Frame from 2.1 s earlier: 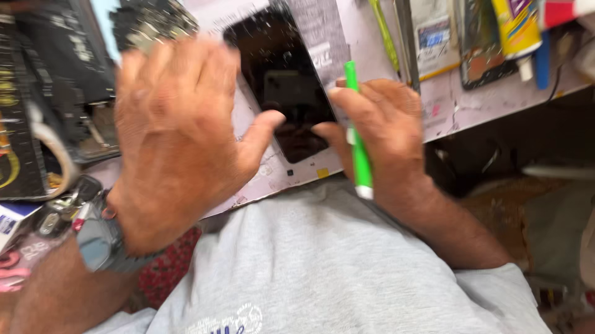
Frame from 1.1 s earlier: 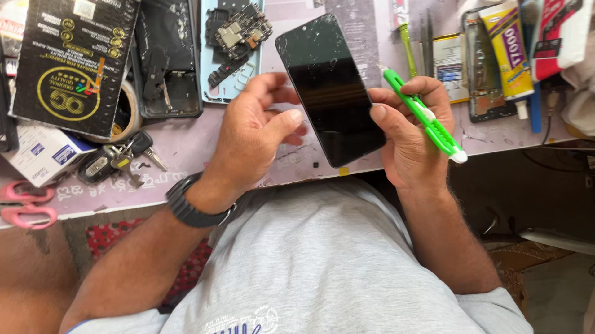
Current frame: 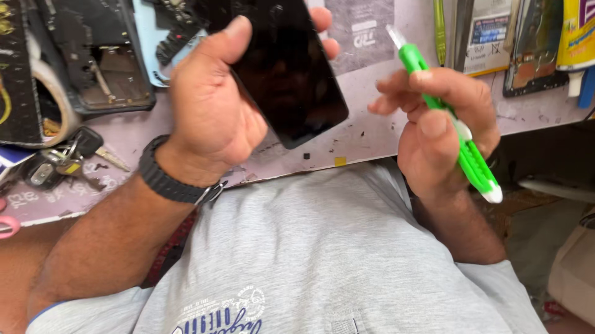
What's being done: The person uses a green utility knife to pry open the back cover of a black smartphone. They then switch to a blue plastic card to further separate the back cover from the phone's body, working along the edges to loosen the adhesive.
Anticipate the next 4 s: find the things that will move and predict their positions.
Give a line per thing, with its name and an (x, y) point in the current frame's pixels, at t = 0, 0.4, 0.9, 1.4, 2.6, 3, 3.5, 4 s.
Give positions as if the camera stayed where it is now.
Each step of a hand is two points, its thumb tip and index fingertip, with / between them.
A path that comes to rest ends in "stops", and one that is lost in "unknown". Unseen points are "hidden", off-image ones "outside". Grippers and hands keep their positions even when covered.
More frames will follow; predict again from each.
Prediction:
black smartphone with cracked screen: (279, 60) (279, 62) (284, 66) (298, 57) (322, 29) (318, 28) (315, 35) (311, 56)
green utility knife: (448, 119) (426, 176) (400, 181) (436, 173) (480, 56) (477, 39) (471, 47) (473, 74)
left hand: (239, 17)/(302, 18) (222, 11)/(286, 30) (225, 5)/(295, 22) (269, 21)/(314, 13) (321, 38)/(349, 15) (315, 42)/(346, 25) (312, 48)/(347, 27) (270, 13)/(344, 19)
right hand: (435, 118)/(426, 81) (386, 158)/(388, 134) (354, 154)/(364, 140) (402, 156)/(385, 129) (411, 18)/outside (415, 8)/outside (410, 11)/outside (422, 37)/(430, 14)

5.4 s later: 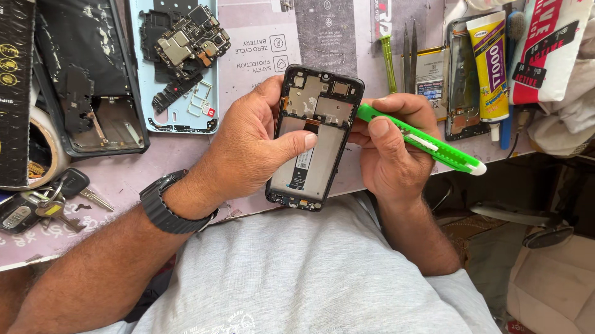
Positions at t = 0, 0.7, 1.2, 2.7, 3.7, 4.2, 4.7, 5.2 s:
black smartphone with cracked screen: (313, 137) (314, 138) (304, 130) (289, 122) (284, 109) (286, 126) (292, 122) (292, 119)
green utility knife: (418, 139) (419, 137) (416, 150) (382, 154) (422, 125) (429, 122) (432, 113) (424, 104)
left hand: (314, 139)/(319, 93) (308, 136)/(315, 86) (307, 130)/(305, 82) (315, 150)/(275, 44) (258, 105)/(312, 73) (284, 111)/(314, 85) (291, 109)/(319, 88) (291, 109)/(322, 87)
right hand: (384, 123)/(385, 104) (382, 122)/(385, 104) (369, 130)/(378, 113) (324, 136)/(337, 110) (369, 113)/(376, 100) (371, 104)/(384, 95) (366, 92)/(383, 76) (358, 87)/(376, 71)

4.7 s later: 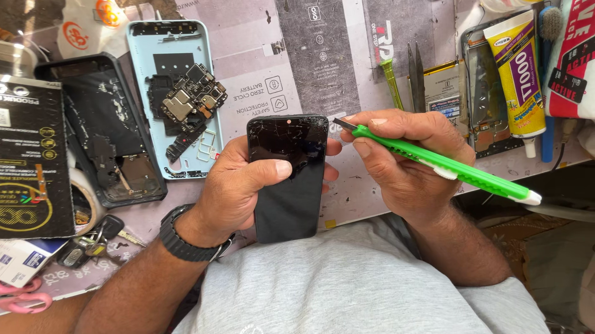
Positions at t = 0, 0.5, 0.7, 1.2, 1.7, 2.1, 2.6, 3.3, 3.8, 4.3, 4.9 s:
green utility knife: (439, 162) (430, 151) (428, 155) (435, 151) (437, 153) (433, 156) (425, 167) (425, 163) (485, 161) (449, 153) (415, 156)
left hand: (284, 167)/(316, 136) (284, 167)/(319, 134) (283, 165)/(318, 135) (285, 161)/(319, 134) (285, 161)/(318, 134) (289, 160)/(322, 134) (301, 157)/(323, 138) (298, 156)/(309, 124) (292, 147)/(300, 119) (298, 153)/(297, 114) (286, 144)/(279, 117)
right hand: (365, 138)/(381, 124) (357, 132)/(373, 117) (356, 132)/(370, 118) (366, 131)/(380, 118) (368, 131)/(381, 119) (364, 133)/(378, 122) (360, 137)/(374, 129) (360, 134)/(374, 131) (447, 137)/(467, 113) (388, 142)/(396, 132) (356, 150)/(365, 135)

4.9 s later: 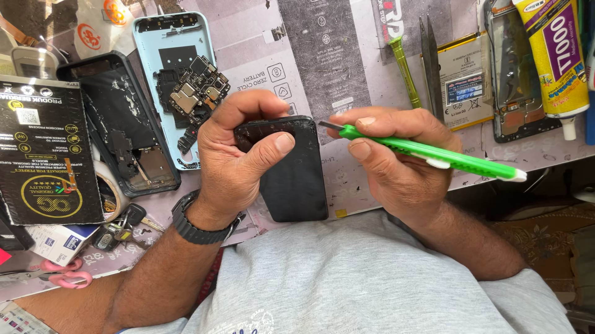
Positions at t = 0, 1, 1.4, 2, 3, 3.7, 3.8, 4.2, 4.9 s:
green utility knife: (425, 152) (417, 149) (417, 153) (411, 154) (410, 155) (405, 174) (402, 175) (397, 168) (399, 180)
left hand: (287, 140)/(278, 111) (284, 139)/(281, 121) (285, 138)/(281, 127) (285, 130)/(280, 122) (279, 119)/(274, 116) (280, 116)/(275, 112) (280, 116)/(275, 112) (281, 110)/(277, 111) (284, 106)/(281, 110)
right hand: (360, 145)/(370, 130) (362, 140)/(367, 130) (357, 143)/(368, 133) (352, 133)/(362, 121) (353, 143)/(363, 134) (344, 143)/(359, 132) (344, 141)/(358, 134) (338, 139)/(350, 132) (343, 148)/(356, 141)

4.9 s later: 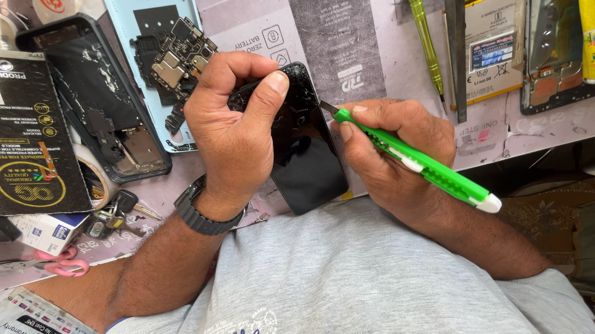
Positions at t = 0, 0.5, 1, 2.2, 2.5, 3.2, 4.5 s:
black smartphone with cracked screen: (295, 140) (295, 140) (297, 138) (301, 129) (299, 128) (294, 125) (290, 109)
green utility knife: (411, 158) (414, 171) (415, 183) (421, 197) (421, 202) (420, 211) (426, 218)
left hand: (278, 76)/(274, 80) (276, 74)/(270, 78) (282, 72)/(276, 71) (283, 60)/(279, 69) (283, 53)/(281, 62) (277, 50)/(273, 66) (237, 41)/(222, 66)
right hand: (347, 123)/(361, 114) (351, 136)/(363, 131) (357, 144)/(370, 142) (365, 157)/(375, 156) (365, 162)/(377, 161) (365, 168)/(378, 169) (372, 179)/(379, 178)

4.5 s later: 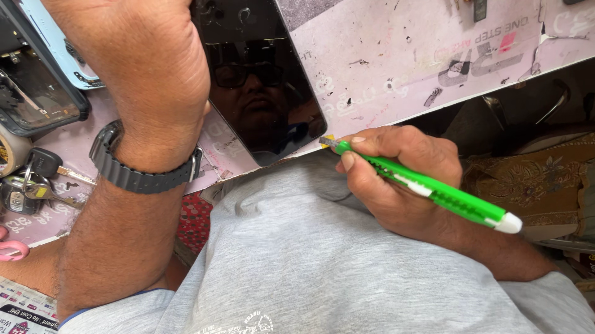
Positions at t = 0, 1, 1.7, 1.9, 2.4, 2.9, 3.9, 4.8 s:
black smartphone with cracked screen: (251, 63) (236, 73) (237, 72) (237, 71) (235, 67) (236, 68) stops
green utility knife: (421, 185) (413, 173) (411, 172) (411, 174) (408, 177) (404, 174) (401, 183) (404, 184)
left hand: outside/(149, 5) outside outside/(190, 1) outside outside outside outside outside
right hand: (355, 143)/(363, 140) (366, 147)/(375, 132) (363, 148)/(373, 132) (362, 147)/(371, 132) (361, 154)/(372, 133) (353, 148)/(368, 135) (354, 153)/(371, 141) (356, 156)/(373, 145)

